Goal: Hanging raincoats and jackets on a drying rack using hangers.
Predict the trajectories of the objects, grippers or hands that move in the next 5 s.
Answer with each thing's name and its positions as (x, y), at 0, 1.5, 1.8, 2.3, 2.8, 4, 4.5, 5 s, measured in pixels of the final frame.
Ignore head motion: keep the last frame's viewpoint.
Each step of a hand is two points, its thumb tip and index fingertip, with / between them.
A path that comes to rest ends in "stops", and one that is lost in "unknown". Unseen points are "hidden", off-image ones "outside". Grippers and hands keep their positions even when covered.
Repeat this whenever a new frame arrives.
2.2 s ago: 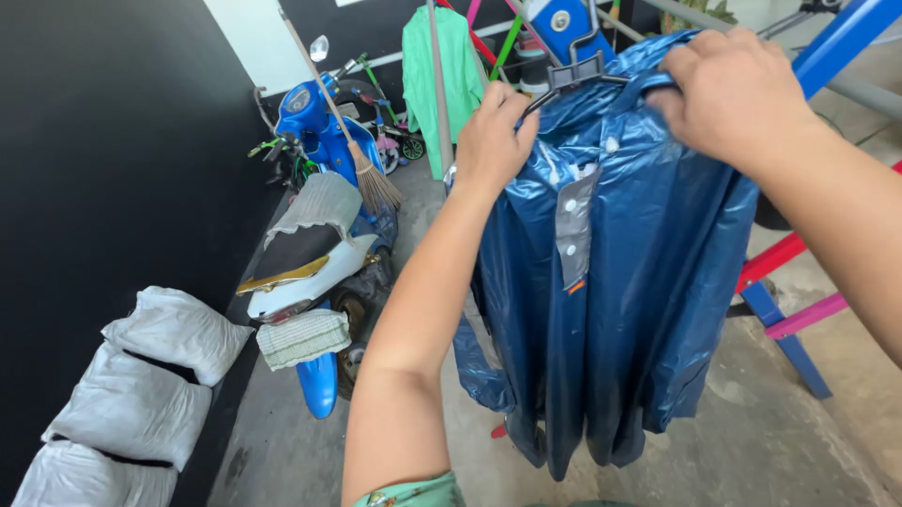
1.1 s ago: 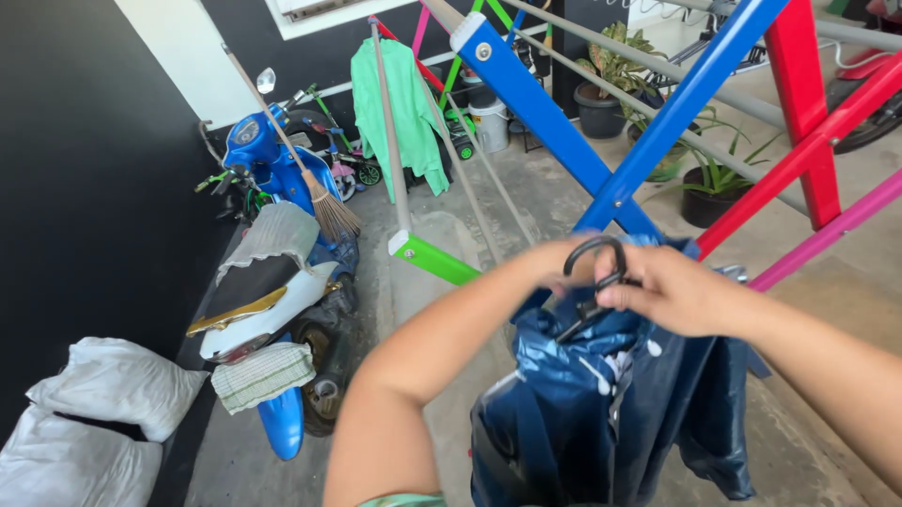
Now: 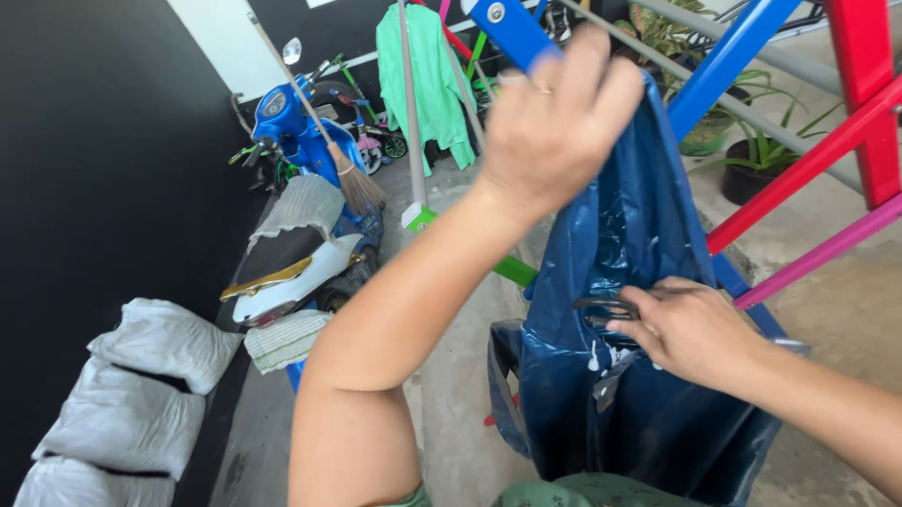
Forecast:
dark blue raincoat: (627, 345) (573, 337) (573, 331) (579, 348) (573, 346) (557, 329) (527, 341) (538, 350)
black plastic hanger: (609, 313) (557, 214) (548, 203) (564, 233) (532, 220) (523, 220) (508, 214) (529, 238)
left hand: (613, 77)/(606, 72) (565, 251)/(555, 228) (529, 213)/(526, 212) (541, 243)/(537, 236) (516, 237)/(509, 237) (514, 240)/(507, 237) (499, 229)/(492, 231) (493, 232)/(509, 228)
right hand: (611, 330)/(621, 301) (562, 203)/(575, 190) (637, 214)/(596, 197) (589, 227)/(602, 230) (558, 195)/(548, 202) (510, 214)/(496, 212) (547, 258)/(515, 236) (576, 236)/(588, 229)

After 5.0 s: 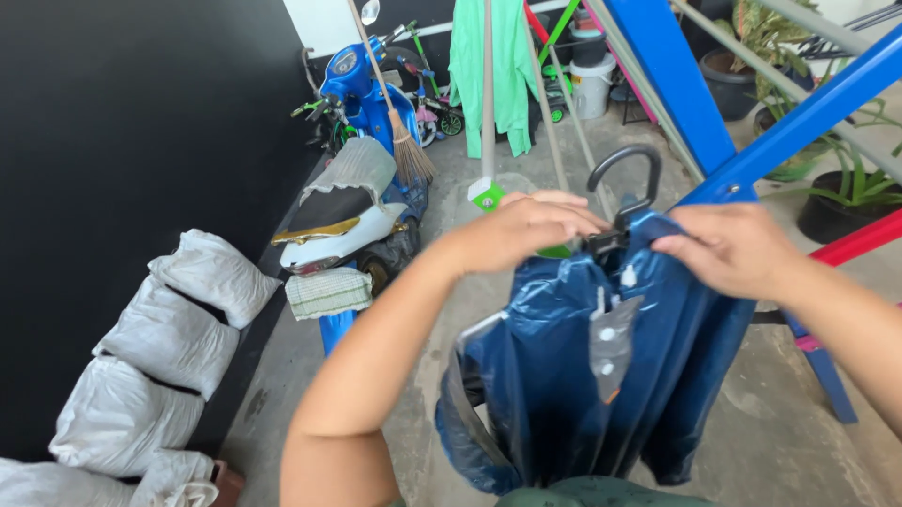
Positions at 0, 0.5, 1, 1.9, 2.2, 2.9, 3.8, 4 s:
dark blue raincoat: (599, 359) (621, 357) (629, 352) (635, 348) (627, 338) (625, 377) (637, 318) (639, 303)
black plastic hanger: (609, 242) (625, 259) (641, 226) (648, 193) (646, 207) (638, 267) (654, 134) (657, 116)
left hand: (578, 230)/(594, 228) (570, 275)/(562, 269) (614, 232)/(626, 227) (599, 197)/(589, 201) (587, 202)/(583, 204) (627, 262)/(612, 274) (618, 186)/(626, 152) (625, 144)/(626, 146)
right hand: (658, 248)/(673, 243) (685, 264)/(679, 247) (688, 257)/(681, 238) (685, 232)/(688, 219) (696, 230)/(694, 217) (686, 287)/(675, 277) (700, 167)/(709, 159) (688, 141)/(688, 146)

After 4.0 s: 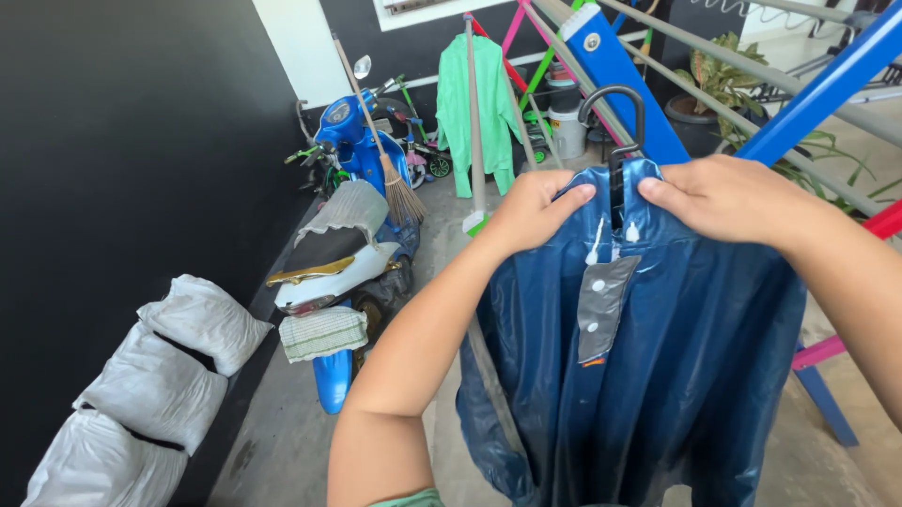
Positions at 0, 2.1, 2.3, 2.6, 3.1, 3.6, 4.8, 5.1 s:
dark blue raincoat: (620, 338) (623, 275) (622, 286) (626, 287) (631, 286) (614, 413) (356, 310) (375, 269)
black plastic hanger: (617, 166) (607, 80) (612, 88) (614, 101) (629, 96) (573, 272) (386, 222) (404, 183)
left hand: (592, 192)/(594, 193) (585, 81)/(569, 115) (590, 103)/(574, 127) (589, 114)/(576, 133) (590, 119)/(565, 123) (491, 358)/(470, 317) (289, 239)/(293, 237) (326, 191)/(324, 187)
right hand: (646, 187)/(649, 192) (628, 67)/(645, 76) (632, 86)/(641, 91) (635, 104)/(651, 111) (668, 110)/(684, 88) (601, 284)/(611, 265) (381, 253)/(391, 223) (399, 221)/(411, 194)

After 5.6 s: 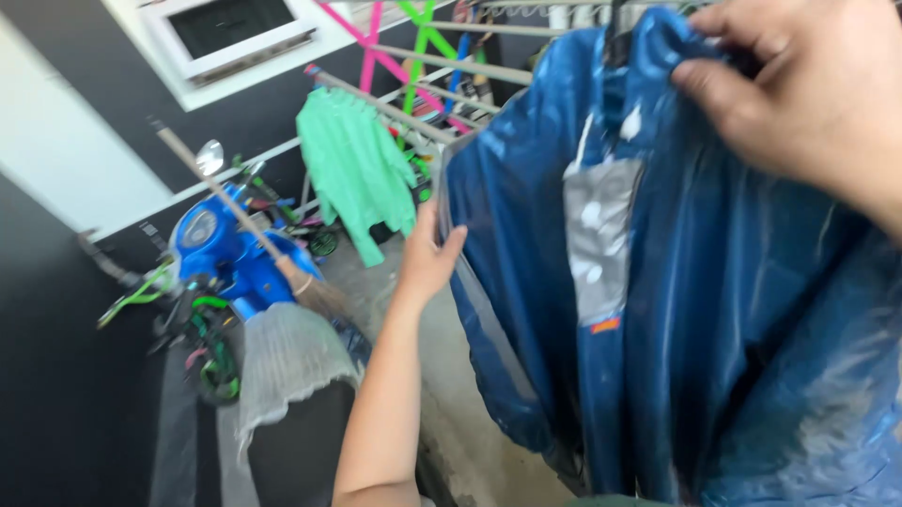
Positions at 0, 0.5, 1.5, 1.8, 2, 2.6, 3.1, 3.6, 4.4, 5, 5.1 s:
dark blue raincoat: (655, 268) (564, 283) (393, 218) (348, 183) (340, 186) (334, 159) (350, 165) (360, 157) (374, 152) stops
black plastic hanger: (616, 42) (488, 129) (285, 89) (259, 71) (266, 77) (280, 64) (292, 70) (295, 65) (306, 64) (294, 48) (294, 48)
left hand: (460, 231)/(446, 208) (454, 198)/(446, 163) (318, 146)/(314, 143) (273, 120)/(269, 118) (272, 127)/(269, 123) (287, 121)/(283, 118) (326, 138)/(328, 139) (342, 119)/(343, 120) (344, 118)/(341, 117) (354, 134)/(355, 134) (355, 129)/(355, 130)
right hand: (683, 73)/(692, 36) (563, 176)/(570, 154) (360, 131)/(360, 124) (339, 107)/(334, 80) (364, 79)/(362, 60) (385, 78)/(385, 72) (392, 100)/(395, 98) (394, 122)/(388, 117) (385, 117)/(389, 117) (376, 132)/(378, 132) (373, 130)/(378, 130)

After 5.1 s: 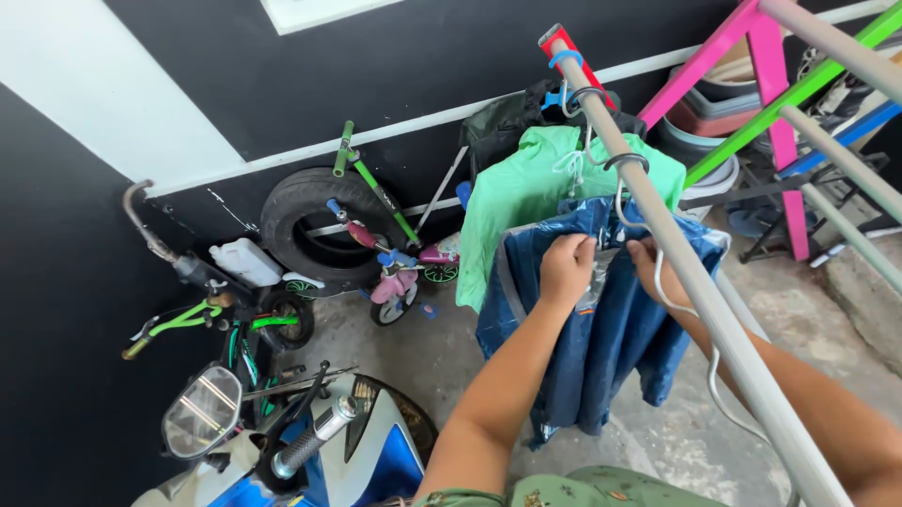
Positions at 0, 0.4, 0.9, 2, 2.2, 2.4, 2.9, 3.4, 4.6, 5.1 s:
dark blue raincoat: (599, 310) (588, 313) (587, 319) (601, 329) (605, 324) (602, 316) (599, 338) (594, 331) (584, 303) (576, 309)
left hand: (592, 240)/(590, 238) (590, 240)/(582, 241) (578, 288)/(578, 286) (576, 204)/(573, 211) (590, 165)/(590, 167) (579, 165)/(579, 163) (625, 204)/(618, 196) (560, 198)/(563, 187) (552, 73)/(554, 77) (554, 73)/(554, 57)
right hand: (630, 246)/(638, 246) (600, 239)/(607, 243) (593, 295)/(601, 292) (607, 300)/(598, 297) (612, 308)/(604, 297) (621, 305)/(613, 300) (625, 311)/(620, 309) (645, 296)/(644, 290) (640, 288)/(656, 282) (589, 279)/(599, 276)

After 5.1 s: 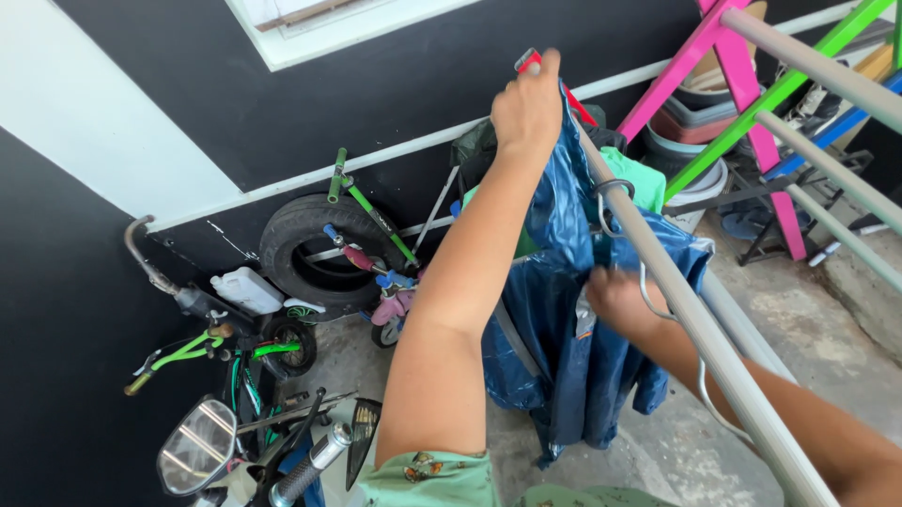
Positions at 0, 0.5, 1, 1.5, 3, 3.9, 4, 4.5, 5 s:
dark blue raincoat: (578, 317) (586, 318) (588, 321) (579, 314) (598, 345) (583, 331) (582, 334) (591, 332) (590, 335)
left hand: (545, 81)/(544, 66) (552, 100)/(545, 94) (543, 85)/(534, 68) (551, 105)/(554, 98) (578, 234)/(572, 229) (632, 321)/(624, 320) (632, 331)/(626, 332) (613, 361)/(607, 361) (601, 311)/(590, 307)
right hand: (590, 285)/(600, 282) (613, 332)/(620, 331) (626, 351)/(631, 345) (607, 267)/(614, 268) (635, 355)/(627, 374) (638, 304)/(620, 305) (639, 289)/(621, 298) (615, 323)/(613, 329) (616, 326)/(609, 325)

